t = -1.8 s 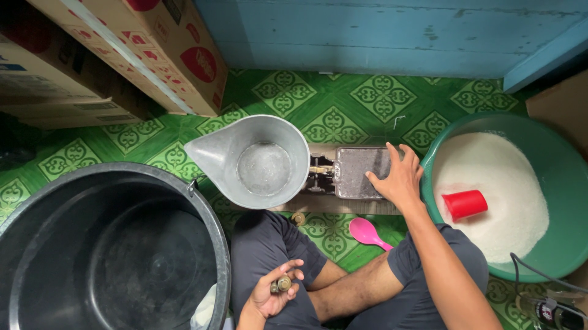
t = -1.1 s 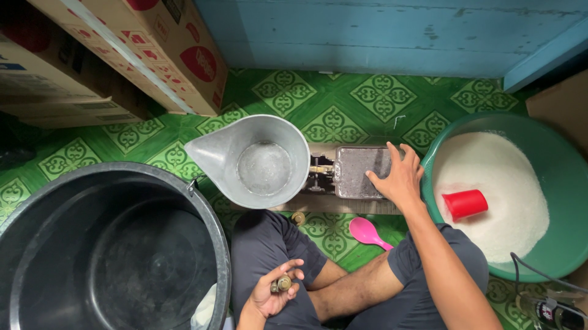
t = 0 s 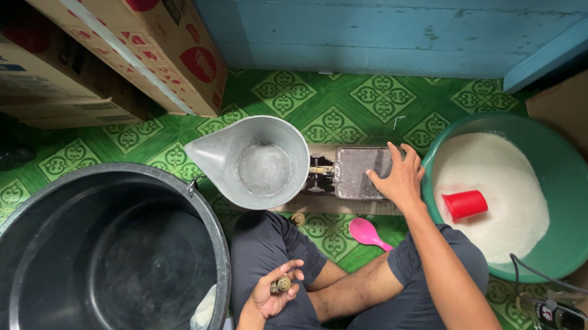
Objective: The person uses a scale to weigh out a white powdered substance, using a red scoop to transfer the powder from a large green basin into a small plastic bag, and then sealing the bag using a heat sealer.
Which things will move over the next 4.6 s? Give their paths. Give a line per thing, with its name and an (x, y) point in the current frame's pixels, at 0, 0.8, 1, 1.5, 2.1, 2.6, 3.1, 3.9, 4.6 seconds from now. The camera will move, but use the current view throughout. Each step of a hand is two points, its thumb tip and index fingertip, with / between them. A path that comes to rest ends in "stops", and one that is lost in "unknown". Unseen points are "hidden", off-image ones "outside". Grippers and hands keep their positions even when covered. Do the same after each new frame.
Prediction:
right hand: (369, 173)/(392, 144) (369, 173)/(392, 144) (370, 173)/(392, 144) (369, 173)/(392, 144) (369, 174)/(391, 144) (368, 174)/(390, 144) (368, 172)/(390, 143) (353, 171)/(360, 141) (346, 169)/(347, 148)

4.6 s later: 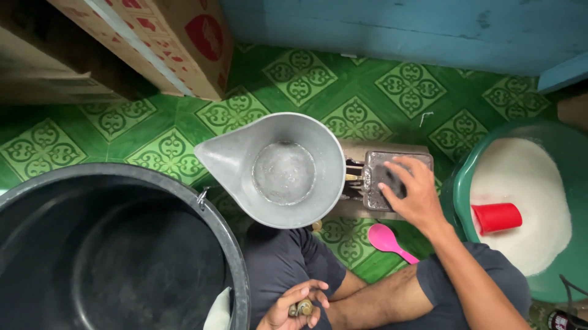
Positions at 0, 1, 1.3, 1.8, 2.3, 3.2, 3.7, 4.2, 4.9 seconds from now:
right hand: (384, 187)/(387, 164) (367, 188)/(366, 183) (364, 187)/(365, 183) (366, 189)/(365, 184) (368, 188)/(368, 184) (393, 184)/(389, 169) (399, 186)/(408, 160) (397, 184)/(410, 159) (397, 183)/(411, 156)

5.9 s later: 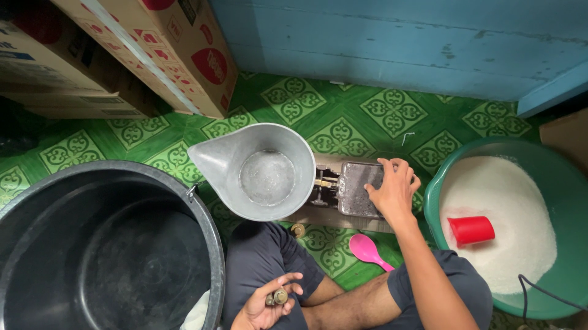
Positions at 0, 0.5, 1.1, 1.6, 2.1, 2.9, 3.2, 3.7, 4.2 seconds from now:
left hand: (282, 280)/(298, 276) (282, 280)/(298, 276) (282, 280)/(298, 276) (282, 280)/(298, 276) (282, 280)/(298, 276) (282, 280)/(299, 276) (281, 280)/(298, 277) (279, 283)/(295, 277) (282, 293)/(291, 282)
right hand: (368, 187)/(381, 161) (368, 187)/(381, 161) (368, 187)/(381, 161) (369, 170)/(376, 158) (383, 165)/(388, 154) (382, 165)/(386, 156) (381, 165)/(385, 156) (382, 179)/(385, 169) (389, 208)/(392, 198)

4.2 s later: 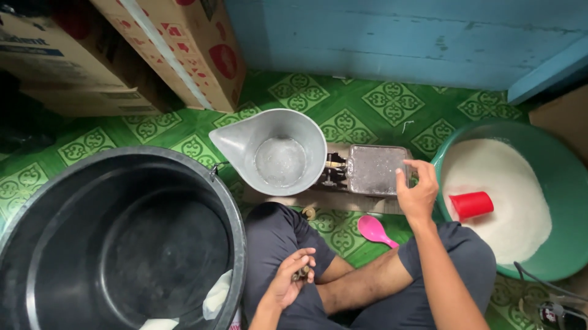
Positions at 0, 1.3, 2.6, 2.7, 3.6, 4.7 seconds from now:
left hand: (305, 259)/(313, 251) (267, 189)/(261, 186) (267, 180)/(256, 178) (267, 178)/(256, 177) (263, 185)/(256, 184) (258, 187)/(254, 186)
right hand: (402, 174)/(405, 164) (311, 192)/(320, 177) (306, 188)/(314, 181) (306, 189)/(315, 183) (351, 186)/(358, 172) (404, 182)/(416, 167)

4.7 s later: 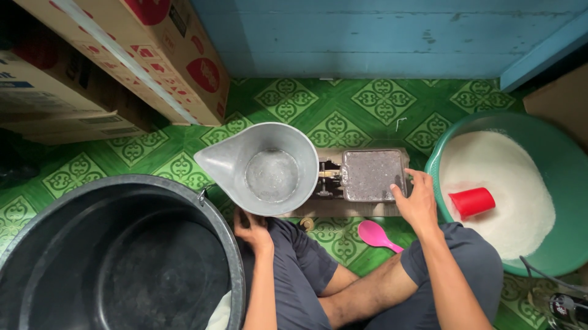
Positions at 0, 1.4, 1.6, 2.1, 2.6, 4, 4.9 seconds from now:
left hand: (245, 205)/(241, 204) (246, 206)/(245, 205) (245, 207)/(246, 205) (234, 209)/(249, 211) (235, 209)/(249, 217) (233, 212)/(248, 211) (348, 226)/(346, 208)
right hand: (393, 189)/(405, 171) (394, 187)/(405, 171) (393, 187)/(405, 171) (393, 188)/(404, 171) (392, 188)/(404, 171) (392, 188)/(403, 171) (364, 233)/(365, 224)

